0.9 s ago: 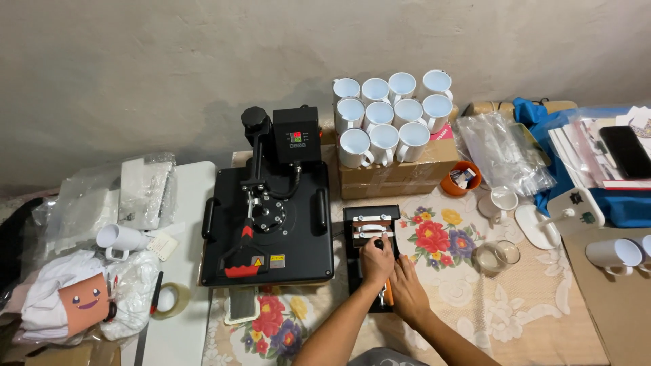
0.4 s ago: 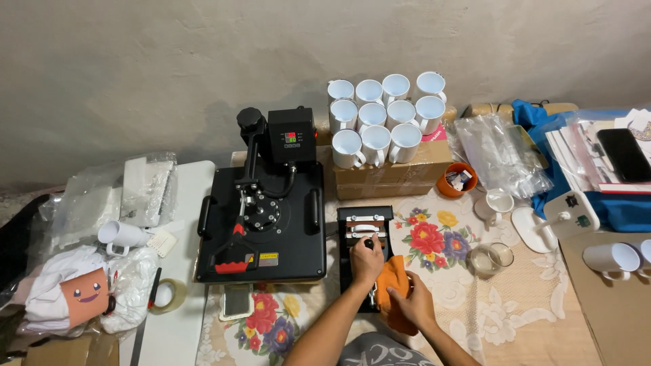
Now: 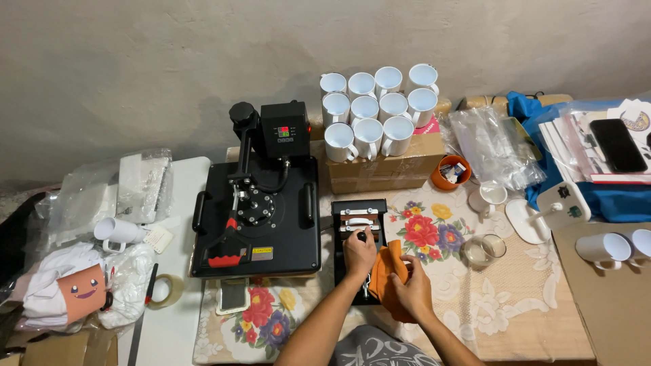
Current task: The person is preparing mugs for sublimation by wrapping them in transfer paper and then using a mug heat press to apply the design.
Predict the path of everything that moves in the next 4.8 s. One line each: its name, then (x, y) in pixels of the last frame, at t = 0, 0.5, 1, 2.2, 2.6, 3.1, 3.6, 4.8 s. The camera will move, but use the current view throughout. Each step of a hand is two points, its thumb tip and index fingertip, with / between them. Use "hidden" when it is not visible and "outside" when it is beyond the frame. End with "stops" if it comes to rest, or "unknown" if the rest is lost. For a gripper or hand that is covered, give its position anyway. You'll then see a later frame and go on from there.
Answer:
orange cloth: (389, 278) (386, 277) (410, 276) (380, 285) (380, 282) hidden hidden (386, 312)
right hand: (393, 274)/(401, 258) (394, 274)/(396, 262) (408, 264)/(424, 252) (380, 278)/(379, 265) (383, 289)/(385, 261) (372, 286)/(366, 267) (375, 284)/(369, 270) (370, 292)/(367, 272)

